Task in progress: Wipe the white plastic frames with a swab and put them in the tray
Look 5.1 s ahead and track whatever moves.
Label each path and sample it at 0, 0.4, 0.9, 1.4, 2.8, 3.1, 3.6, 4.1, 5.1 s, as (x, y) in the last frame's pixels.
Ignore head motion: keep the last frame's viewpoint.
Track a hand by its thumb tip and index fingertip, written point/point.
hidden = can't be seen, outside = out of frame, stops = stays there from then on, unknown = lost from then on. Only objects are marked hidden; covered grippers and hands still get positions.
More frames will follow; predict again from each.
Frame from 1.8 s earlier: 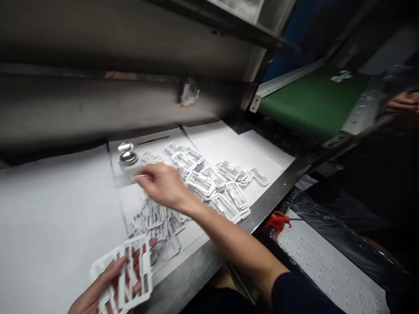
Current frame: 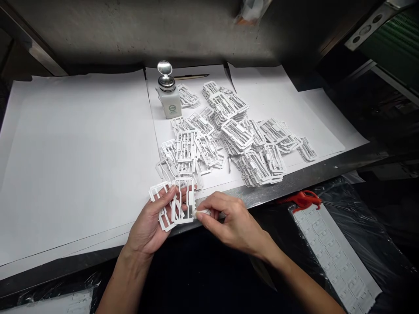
small white swab: (202, 212) (194, 209) (200, 213) (202, 212) (186, 185) (189, 211) (177, 228) (176, 229) (189, 210)
bunch of white plastic frames: (173, 203) (175, 202) (173, 201) (172, 199) (178, 214) (172, 207) (170, 206) (167, 207) (148, 161)
left hand: (178, 190)/(184, 186) (180, 189)/(183, 185) (177, 187)/(180, 184) (173, 186)/(179, 182) (182, 213)/(185, 190) (175, 206)/(181, 182) (171, 197)/(180, 182) (153, 184)/(177, 181) (165, 166)/(157, 161)
right hand: (201, 214)/(196, 215) (195, 208)/(191, 208) (199, 214)/(194, 215) (205, 212)/(203, 218) (186, 186)/(184, 184) (193, 214)/(189, 213) (181, 231)/(175, 230) (178, 232)/(172, 233) (193, 205)/(192, 211)

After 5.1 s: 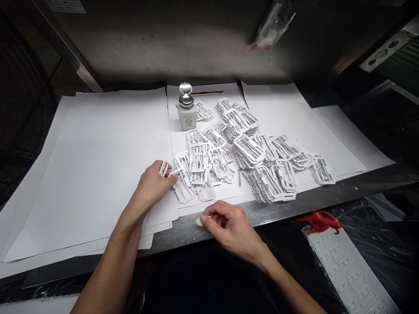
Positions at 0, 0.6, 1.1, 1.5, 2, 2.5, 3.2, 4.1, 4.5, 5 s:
small white swab: (200, 222) (203, 214) (201, 238) (196, 238) (196, 240) (203, 215) (209, 224) (204, 216) (207, 234) (210, 237)
bunch of white plastic frames: (164, 170) (149, 209) (158, 218) (161, 225) (163, 229) (167, 232) (168, 229) (168, 228) (169, 228) (163, 225)
white plastic frame: (179, 188) (181, 205) (186, 212) (184, 212) (183, 214) (188, 213) (188, 212) (189, 209) stops
left hand: (179, 176)/(171, 170) (171, 199)/(164, 191) (177, 212)/(174, 193) (180, 218)/(178, 200) (182, 221)/(179, 198) (186, 219)/(182, 199) (186, 219)/(183, 198) (186, 215)/(182, 198) (188, 219)/(182, 195) (178, 214)/(176, 197)
right hand: (204, 217)/(203, 223) (206, 214)/(205, 215) (199, 225)/(203, 237) (195, 226)/(197, 237) (196, 228)/(197, 239) (206, 218)/(204, 213) (212, 221)/(208, 224) (209, 217)/(205, 222) (203, 223)/(203, 230) (205, 223)/(208, 234)

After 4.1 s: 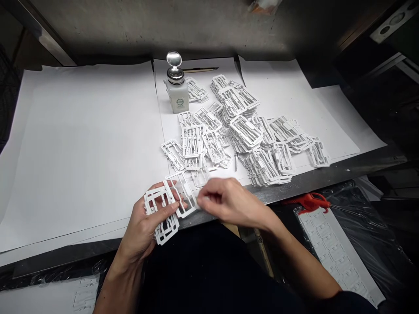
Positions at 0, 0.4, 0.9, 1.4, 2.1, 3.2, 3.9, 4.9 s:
small white swab: (199, 201) (202, 218) (205, 221) (199, 205) (189, 182) (200, 196) (207, 177) (197, 196)
bunch of white plastic frames: (162, 214) (163, 214) (157, 211) (169, 209) (174, 209) (156, 197) (174, 124) (149, 182)
white plastic frame: (183, 194) (183, 193) (187, 194) (176, 205) hidden hidden hidden hidden
white plastic frame: hidden hidden hidden hidden hidden hidden (186, 123) (175, 180)
left hand: (180, 201)/(176, 183) (182, 204)/(176, 181) (172, 200)/(169, 182) (174, 194)/(180, 182) (171, 198)/(184, 185) (153, 176)/(168, 171) (190, 137)/(184, 127) (171, 178)/(158, 166)
right hand: (204, 202)/(200, 206) (198, 207)/(199, 214) (200, 208)/(204, 218) (189, 232)/(192, 236) (193, 181)/(190, 180) (204, 193)/(204, 198) (211, 174)/(209, 179) (198, 198)/(194, 196)

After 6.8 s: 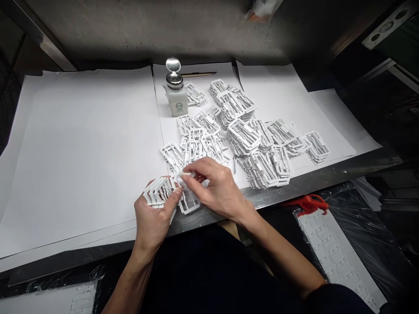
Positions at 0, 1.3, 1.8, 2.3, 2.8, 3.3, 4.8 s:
small white swab: (182, 176) (197, 174) (204, 198) (197, 193) (188, 200) (197, 198) (183, 215)
bunch of white plastic frames: (159, 193) (156, 199) (155, 197) (163, 204) (162, 203) (158, 199) (159, 200)
white plastic frame: (186, 195) (184, 194) (182, 194) (185, 196) (182, 194) (181, 192) (180, 188)
right hand: (185, 177)/(182, 174) (196, 173)/(192, 173) (205, 201)/(201, 203) (200, 194)/(195, 197) (191, 202)/(185, 200) (199, 201)/(194, 201) (185, 213)/(178, 213)

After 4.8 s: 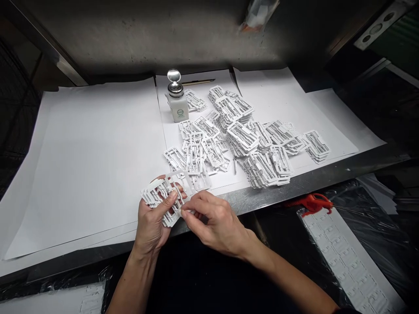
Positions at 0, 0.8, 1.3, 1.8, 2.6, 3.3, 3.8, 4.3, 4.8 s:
small white swab: (185, 212) (190, 244) (176, 235) (161, 211) (160, 175) (183, 197) (168, 171) (184, 166) (175, 200)
bunch of white plastic frames: (162, 199) (167, 232) (150, 224) (139, 201) (141, 192) (152, 188) (159, 197) (157, 197) (150, 189)
white plastic frame: (182, 188) (186, 209) (167, 210) (156, 193) (159, 183) (172, 179) (165, 194) (162, 194) (155, 185)
left hand: (179, 193)/(172, 179) (183, 221)/(180, 192) (162, 213)/(165, 185) (152, 191)/(160, 175) (156, 184)/(161, 168) (167, 179)/(167, 169) (162, 184)/(173, 178) (156, 182)/(170, 180) (147, 177)/(160, 171)
right hand: (187, 211)/(180, 211) (195, 248)/(188, 244) (179, 239)/(173, 239) (165, 214)/(157, 212) (162, 176)/(158, 178) (180, 197)/(182, 203) (169, 174)/(168, 168) (186, 165)/(184, 167) (174, 201)/(173, 203)

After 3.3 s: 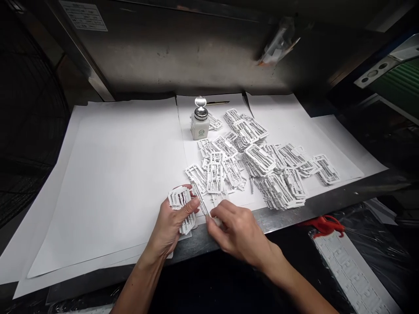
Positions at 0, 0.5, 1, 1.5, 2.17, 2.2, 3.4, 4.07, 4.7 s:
small white swab: (213, 219) (206, 196) (216, 189) (207, 222) (189, 224) (192, 223) (195, 189) (228, 190) (239, 188)
bunch of white plastic frames: (182, 208) (190, 218) (187, 218) (180, 210) (179, 206) (179, 206) (178, 209) (189, 226) (191, 217)
white plastic frame: (200, 200) (195, 216) (192, 215) (184, 205) (183, 202) (183, 202) hidden hidden hidden
left hand: (198, 201)/(194, 189) (194, 205)/(200, 198) (187, 203)/(197, 200) (178, 197)/(187, 191) (177, 195)/(186, 189) (177, 195)/(185, 189) (186, 201)/(188, 191) (195, 210)/(204, 202) (199, 204)/(202, 196)
right hand: (210, 219)/(211, 225) (208, 199)/(205, 192) (218, 189)/(215, 190) (207, 224)/(204, 225) (190, 229)/(185, 227) (192, 228)/(188, 226) (196, 187)/(195, 190) (226, 190)/(224, 185) (238, 178)/(238, 179)

